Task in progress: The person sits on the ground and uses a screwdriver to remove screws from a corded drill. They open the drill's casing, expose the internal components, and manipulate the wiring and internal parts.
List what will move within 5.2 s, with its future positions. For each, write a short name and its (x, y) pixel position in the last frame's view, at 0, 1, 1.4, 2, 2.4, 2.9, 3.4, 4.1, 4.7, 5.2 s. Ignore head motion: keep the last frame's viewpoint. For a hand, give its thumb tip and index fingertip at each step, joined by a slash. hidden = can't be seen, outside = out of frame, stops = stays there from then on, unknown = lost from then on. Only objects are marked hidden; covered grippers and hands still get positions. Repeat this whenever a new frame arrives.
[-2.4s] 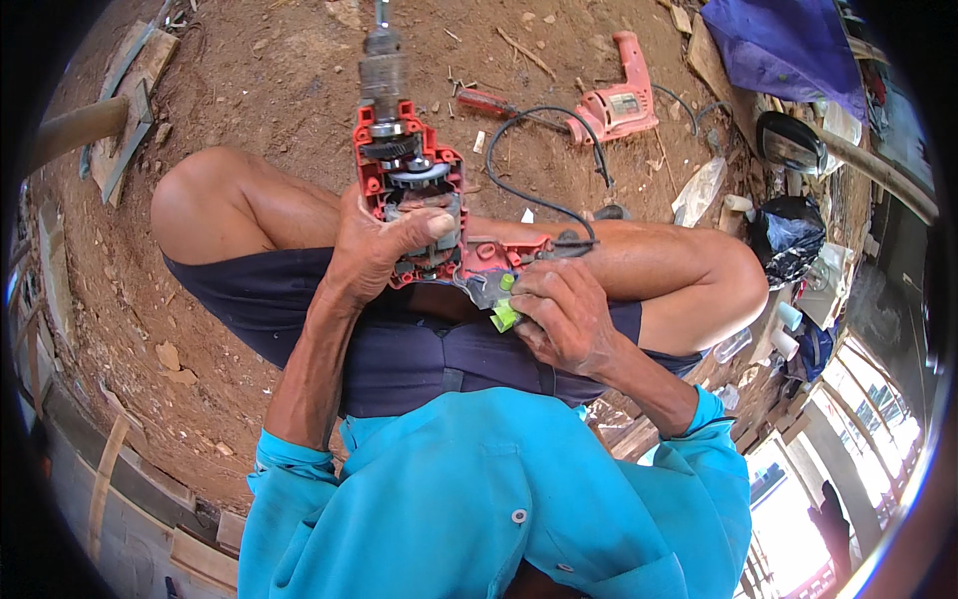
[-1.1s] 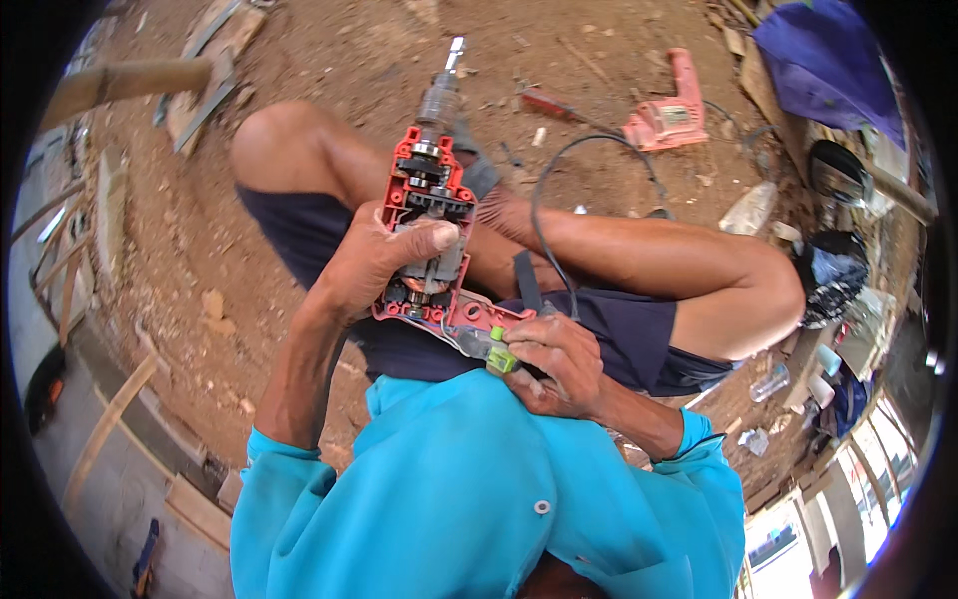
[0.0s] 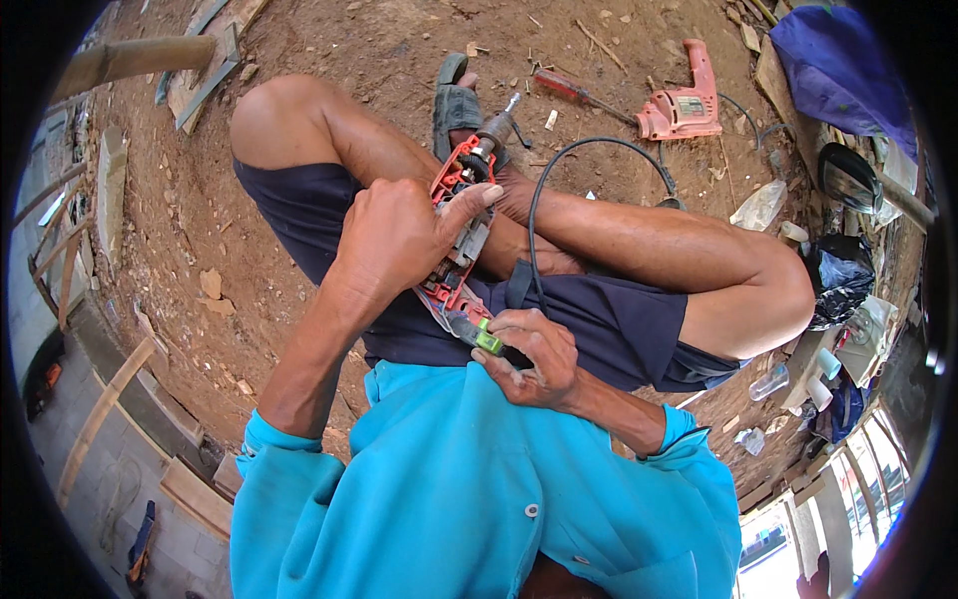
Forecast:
opened red corded drill: (464, 232) (476, 212) (476, 209) (474, 208) (478, 208) (470, 209) (468, 208) (473, 202) stops
trigger switch with green button: (477, 334) (483, 323) (473, 323) (488, 300) (491, 294) (478, 295) (476, 292) (484, 289) stops
left hand: (492, 195)/(417, 234) (440, 303)/(421, 271) (452, 317)/(434, 267) (472, 316)/(474, 272) (485, 311)/(486, 276) (469, 312)/(472, 276) (466, 307)/(471, 274) (478, 310)/(479, 269) (487, 317)/(485, 264) (486, 315)/(486, 266)
right hand: (476, 351)/(498, 333) (475, 340)/(503, 329) (470, 343)/(493, 330) (503, 312)/(508, 286) (525, 294)/(523, 279) (567, 127)/(562, 126) (537, 142)/(541, 142) (533, 143)/(544, 138) (533, 140)/(538, 127) (536, 137)/(546, 136)

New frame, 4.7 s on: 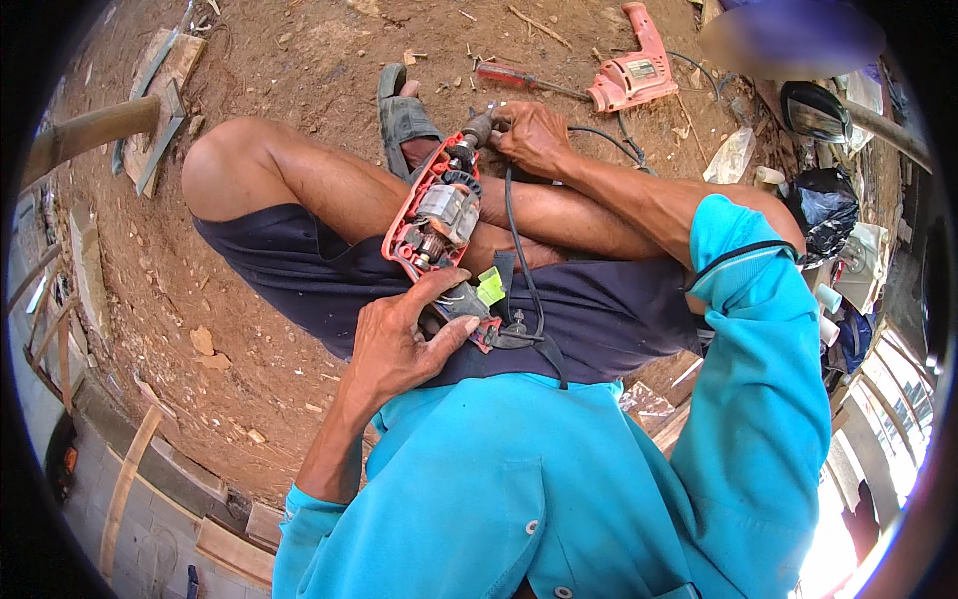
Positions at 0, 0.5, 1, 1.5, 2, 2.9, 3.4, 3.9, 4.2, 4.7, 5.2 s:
trigger switch with green button: (473, 297) (472, 296) (478, 301) (478, 298) (479, 299) (479, 298) (479, 297) (481, 299) (480, 298) (481, 297) (491, 313)
small metal hex key: hidden hidden hidden (521, 224) (502, 244) (500, 257) (499, 265) (496, 265) (494, 269) stops
left hand: (474, 326)/(462, 273) (472, 325)/(463, 275) (470, 329)/(466, 277) (473, 326)/(467, 275) (473, 325)/(467, 275) (474, 326)/(468, 275) (475, 324)/(467, 275) (474, 326)/(468, 276) (475, 326)/(467, 276) (475, 327)/(467, 276) (472, 340)/(475, 293)
right hand: (490, 137)/(492, 122) (492, 133)/(502, 130) (534, 194)/(516, 175) (525, 236)/(501, 211) (512, 246)/(497, 237) (515, 257)/(502, 257) (515, 261)/(506, 262) (508, 248)/(503, 259) (508, 259)/(502, 265) (511, 263)/(505, 269) (517, 271)/(511, 266)

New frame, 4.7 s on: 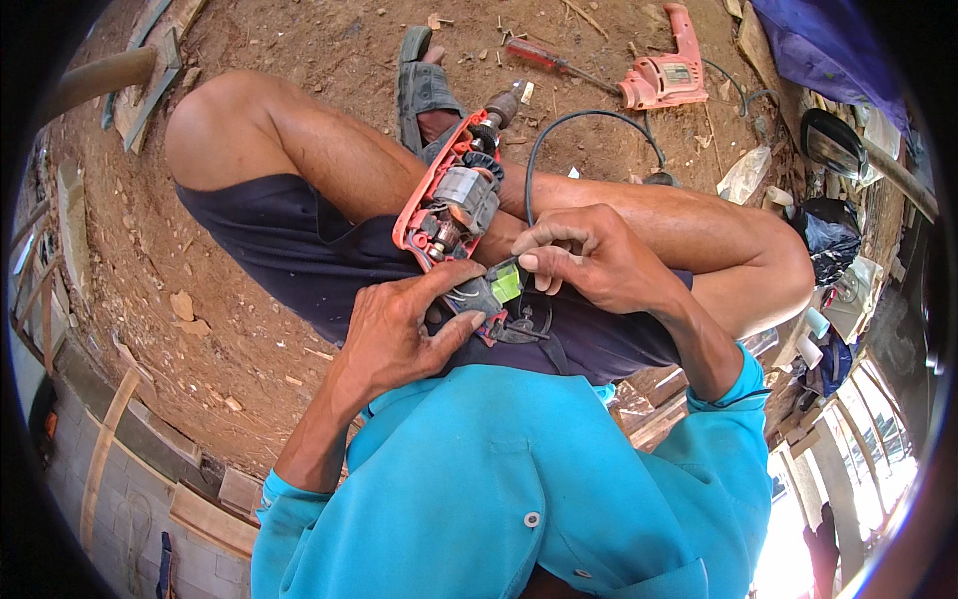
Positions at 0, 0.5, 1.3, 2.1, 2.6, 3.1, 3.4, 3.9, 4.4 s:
trigger switch with green button: (488, 291) (497, 308) (500, 307) (501, 305) stops
small metal hex key: (506, 262) (511, 269) (513, 273) (518, 282) (520, 281) (524, 286) (524, 289) (533, 288) (530, 282)
left hand: (478, 322)/(474, 267) (474, 335)/(482, 286) stops
right hand: (525, 259)/(516, 264) (533, 269)/(526, 263) (538, 280)/(524, 268) (543, 294)/(532, 277) (546, 290)/(532, 279) (552, 302)/(545, 284) (553, 315)/(546, 298) (562, 276)/(549, 267) (564, 272)/(548, 262)

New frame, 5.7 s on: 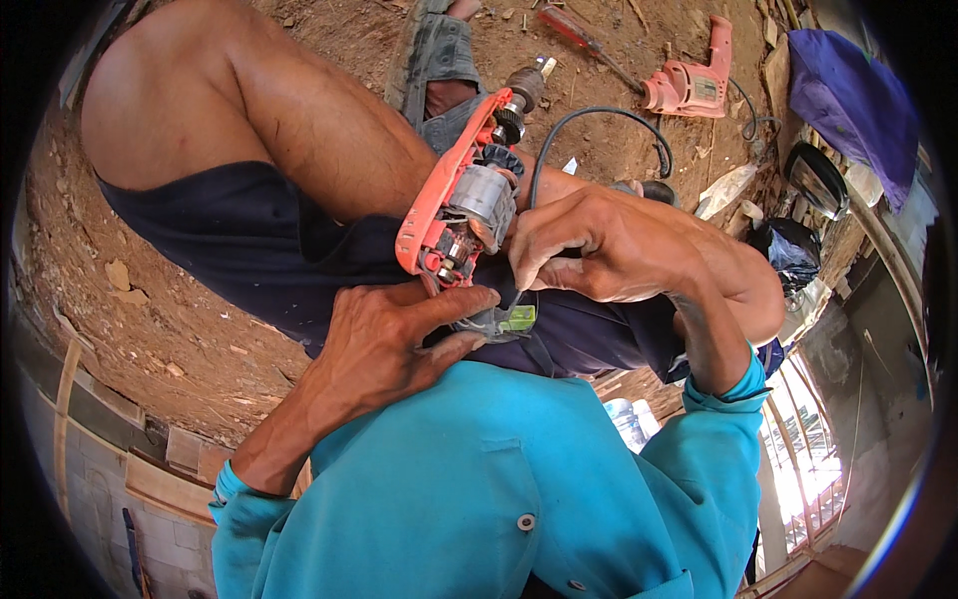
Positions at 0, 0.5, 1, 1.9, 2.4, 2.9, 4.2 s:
trigger switch with green button: (503, 320) (503, 319) (500, 317) (491, 309) (488, 298) (485, 295) (495, 296)
small metal hex key: (516, 299) (521, 298) (518, 283) (513, 292) (507, 281) (501, 278) (507, 272)
left hand: (471, 346)/(490, 295) (466, 348)/(485, 296) (472, 343)/(486, 293) (475, 333)/(480, 282) (468, 326)/(474, 278) (463, 323)/(469, 275) (483, 326)/(476, 270)
right hand: (541, 279)/(527, 286) (551, 284)/(535, 289) (539, 259)/(531, 251) (519, 279)/(518, 271) (507, 263)/(514, 265) (497, 261)/(512, 261) (511, 256)/(507, 253)

